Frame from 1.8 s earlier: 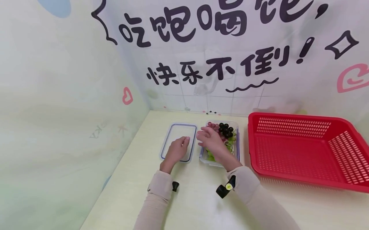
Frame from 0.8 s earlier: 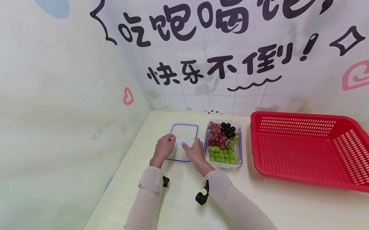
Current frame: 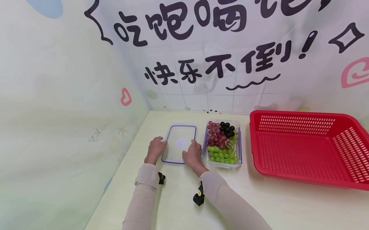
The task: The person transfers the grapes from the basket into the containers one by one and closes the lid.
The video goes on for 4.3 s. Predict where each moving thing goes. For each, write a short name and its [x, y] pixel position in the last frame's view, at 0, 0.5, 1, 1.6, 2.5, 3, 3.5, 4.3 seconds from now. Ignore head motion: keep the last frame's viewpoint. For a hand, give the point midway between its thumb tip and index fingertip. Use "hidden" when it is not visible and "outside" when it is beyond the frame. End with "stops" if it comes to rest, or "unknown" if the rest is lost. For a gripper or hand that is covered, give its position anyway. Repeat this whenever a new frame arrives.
clear plastic lid with blue rim: [179, 144] [179, 145] [178, 144] [177, 141] [175, 135] [180, 129] [187, 124] [205, 114]
left hand: [159, 139] [158, 143] [157, 141] [156, 139] [154, 133] [158, 127] [166, 123] [182, 114]
right hand: [184, 145] [186, 148] [185, 146] [184, 141] [183, 136] [190, 129] [199, 124] [217, 116]

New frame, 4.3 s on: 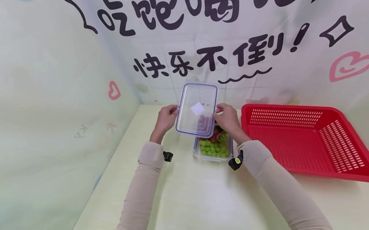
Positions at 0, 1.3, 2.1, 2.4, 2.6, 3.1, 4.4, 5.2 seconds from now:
clear plastic lid with blue rim: [197, 109] [210, 98] [211, 98] [212, 100] [213, 101] [213, 106] [212, 119] [214, 126]
left hand: [174, 109] [185, 102] [186, 103] [188, 105] [189, 105] [191, 109] [189, 118] [196, 123]
right hand: [209, 110] [223, 101] [226, 102] [227, 103] [228, 104] [228, 110] [227, 119] [225, 125]

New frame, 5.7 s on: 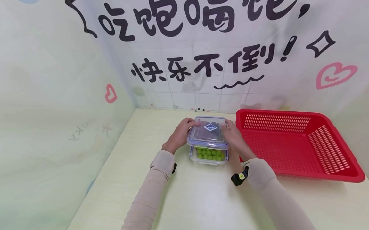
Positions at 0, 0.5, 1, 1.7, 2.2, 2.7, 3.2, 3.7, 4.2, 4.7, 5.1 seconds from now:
right hand: [219, 122] [218, 127] [218, 130] [218, 131] [219, 132] [222, 132] [222, 133] [224, 132] [220, 132] stops

